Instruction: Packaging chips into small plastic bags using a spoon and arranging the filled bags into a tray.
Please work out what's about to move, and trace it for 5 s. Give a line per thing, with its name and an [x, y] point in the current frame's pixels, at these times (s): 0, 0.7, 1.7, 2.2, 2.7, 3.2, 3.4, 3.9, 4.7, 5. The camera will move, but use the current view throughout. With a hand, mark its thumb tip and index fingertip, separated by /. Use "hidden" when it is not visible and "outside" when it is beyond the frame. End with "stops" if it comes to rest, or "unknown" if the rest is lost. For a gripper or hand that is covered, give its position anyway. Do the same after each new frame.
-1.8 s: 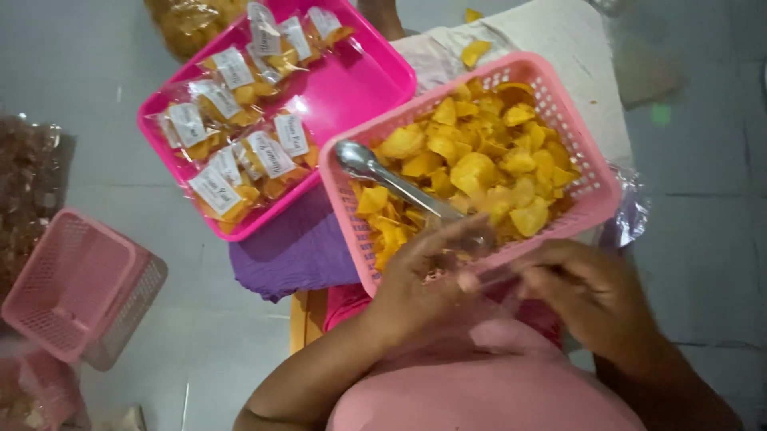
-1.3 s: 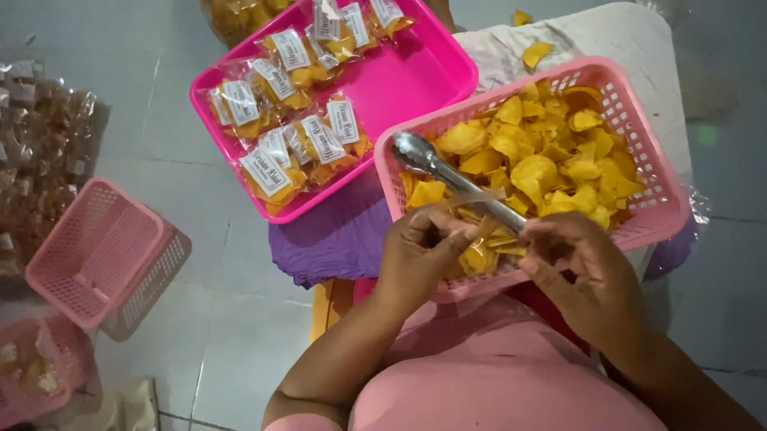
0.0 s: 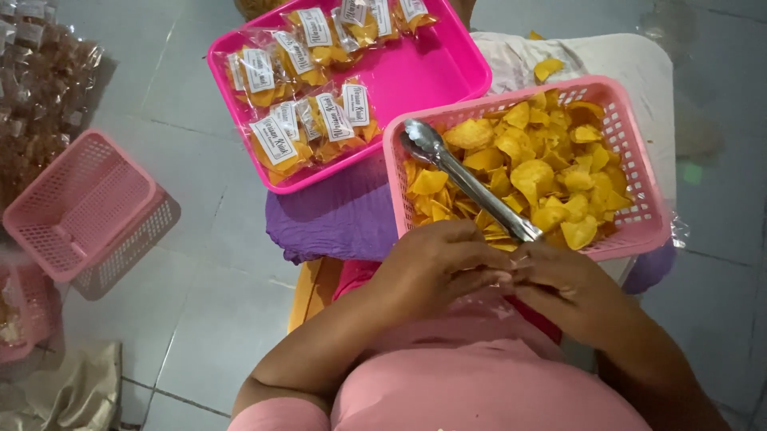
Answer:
small clear plastic bag: [506, 275] [421, 225] [432, 233] [351, 207] [355, 204] [411, 193] stops
metal tongs: [471, 182] [471, 182] [471, 182] [462, 179] [536, 181] [592, 234] [582, 243] [646, 288] [659, 223] [659, 242]
large round yellow chip: [532, 180] [532, 180] [532, 180] [532, 180] [532, 180] [532, 180] [532, 180] [532, 180] [545, 189] [539, 220]
left hand: [502, 277]/[512, 260] [414, 204]/[437, 151] [404, 189]/[412, 164] [306, 167]/[307, 144] [307, 167]/[314, 147] [379, 152]/[382, 130] [393, 155]/[391, 132] [389, 157]/[387, 133] [373, 159]/[384, 133] [372, 160]/[385, 130]
right hand: [513, 289]/[492, 280] [480, 258]/[453, 248] [452, 276]/[435, 230] [488, 240]/[493, 199] [576, 226]/[589, 192] [587, 259]/[629, 232] [565, 278]/[605, 247] [636, 304]/[686, 302] [737, 229]/[736, 250] [726, 237]/[725, 257]

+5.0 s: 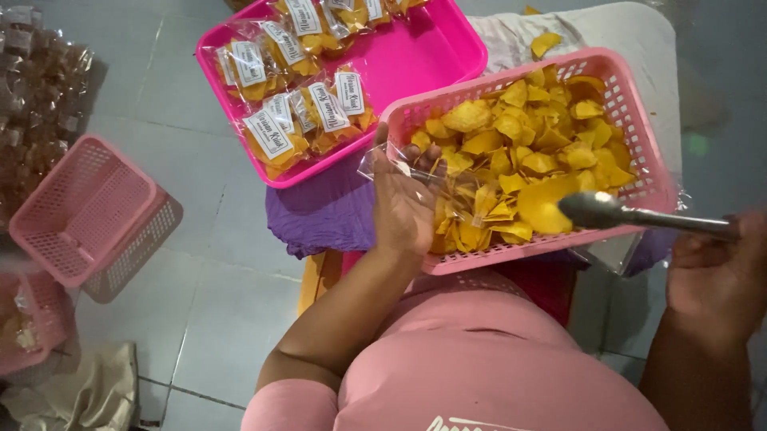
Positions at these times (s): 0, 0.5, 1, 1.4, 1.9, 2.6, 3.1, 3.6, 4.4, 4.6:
small clear plastic bag: [419, 186] [418, 179] [419, 147] [433, 143] [454, 162] [439, 162] [450, 165] [452, 172] [442, 157] [452, 152]
metal tongs: [671, 221] [620, 211] [593, 198] [619, 207] [582, 203] [585, 196] [621, 199] [595, 192] [575, 196] [597, 183]
large round yellow chip: [546, 205] [484, 193] [450, 166] [475, 176] [454, 157] [448, 161] [456, 164] [438, 163] [428, 155] [444, 147]
left hand: [374, 153]/[385, 121] [383, 161]/[381, 124] [411, 152]/[431, 124] [443, 158]/[452, 127] [464, 170]/[493, 160] [432, 152]/[441, 117] [439, 157]/[446, 123] [468, 177]/[489, 157] [451, 167]/[466, 156] [462, 175]/[445, 154]
right hand: [742, 213]/[741, 234] [669, 198]/[674, 199] [652, 201]/[650, 190] [676, 213]/[673, 202] [640, 214]/[641, 208] [637, 200]/[644, 201] [671, 200]/[679, 197] [646, 197]/[660, 195] [622, 205]/[633, 204] [643, 192]/[657, 196]

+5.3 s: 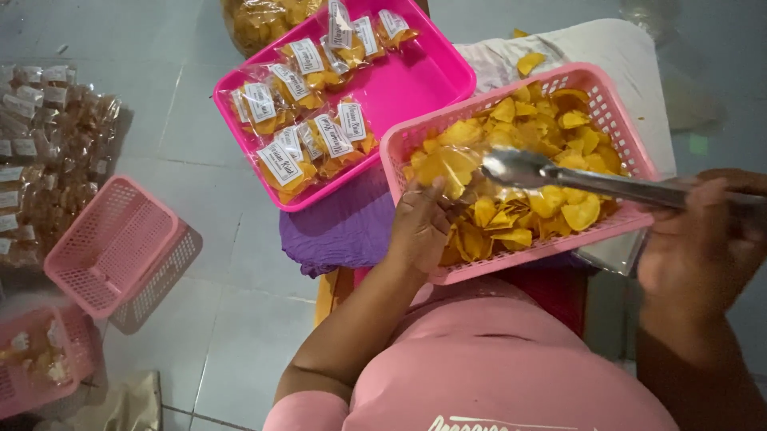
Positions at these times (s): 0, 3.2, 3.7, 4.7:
small clear plastic bag: [449, 170] [497, 195] [499, 206] [469, 164]
metal tongs: [623, 188] [714, 175] [671, 169] hidden
large round yellow chip: [443, 171] [479, 194] [475, 205] hidden
yellow chip: hidden [558, 185] [528, 206] [474, 166]
left hand: [440, 179]/[442, 164] [469, 201]/[476, 173] [470, 198]/[491, 177] [429, 181]/[440, 151]
right hand: [701, 186]/[707, 190] outside [756, 182]/outside unknown

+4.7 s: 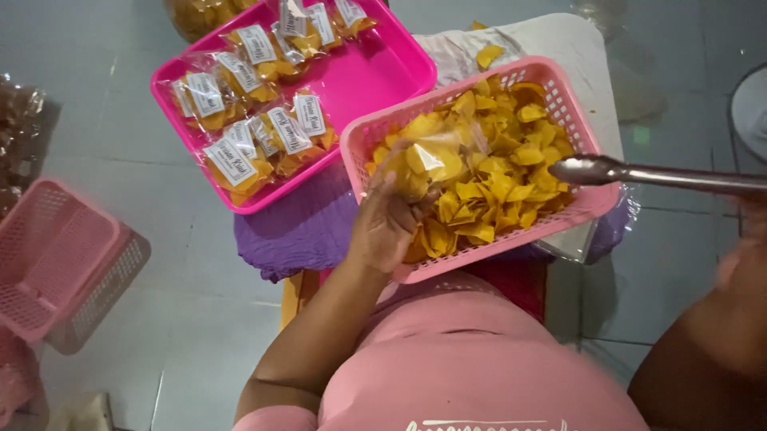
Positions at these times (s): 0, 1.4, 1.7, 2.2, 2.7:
metal tongs: hidden [608, 281] [590, 271] [568, 274] [559, 263]

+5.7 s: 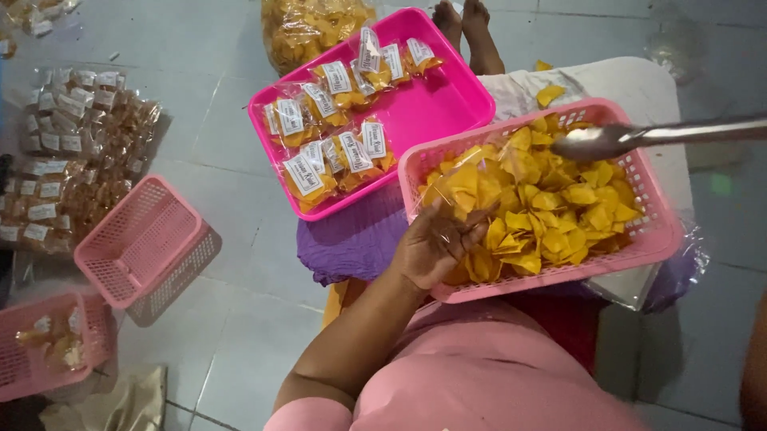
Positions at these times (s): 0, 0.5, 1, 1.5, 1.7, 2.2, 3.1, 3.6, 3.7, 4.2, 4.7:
small clear plastic bag: [473, 182] [470, 179] [510, 187] [514, 191] [517, 190] [499, 202] [478, 212] [468, 213] [466, 207] [519, 213] [478, 211]
left hand: [441, 202]/[452, 204] [438, 191]/[473, 185] [473, 202]/[491, 163] [496, 216]/[495, 183] [489, 216]/[491, 194] [466, 210]/[478, 183] [460, 204]/[458, 179] [449, 199]/[454, 177] [437, 193]/[448, 175] [421, 201]/[427, 168] [472, 230]/[450, 175]

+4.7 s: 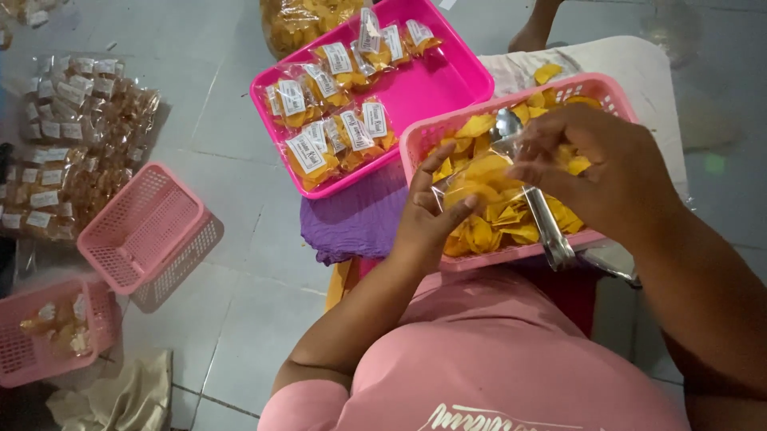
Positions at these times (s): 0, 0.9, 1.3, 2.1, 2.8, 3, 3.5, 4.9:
small clear plastic bag: [482, 180] [465, 177] [462, 179] [484, 191] [494, 199] [493, 205] [492, 212] [498, 212]
white printed paper label: hidden hidden hidden [749, 230] [584, 201] [578, 208] [558, 212] [548, 215]
left hand: [476, 198]/[452, 147] [448, 191]/[445, 164] [448, 193]/[441, 162] [463, 205]/[459, 178] [476, 210]/[480, 181] [476, 211]/[482, 185] stops
right hand: [517, 163]/[529, 145] [639, 252]/[630, 246] [620, 243]/[614, 237] outside [607, 201]/[603, 185] [597, 203]/[586, 196] [574, 200]/[557, 196] [551, 209]/[547, 200]

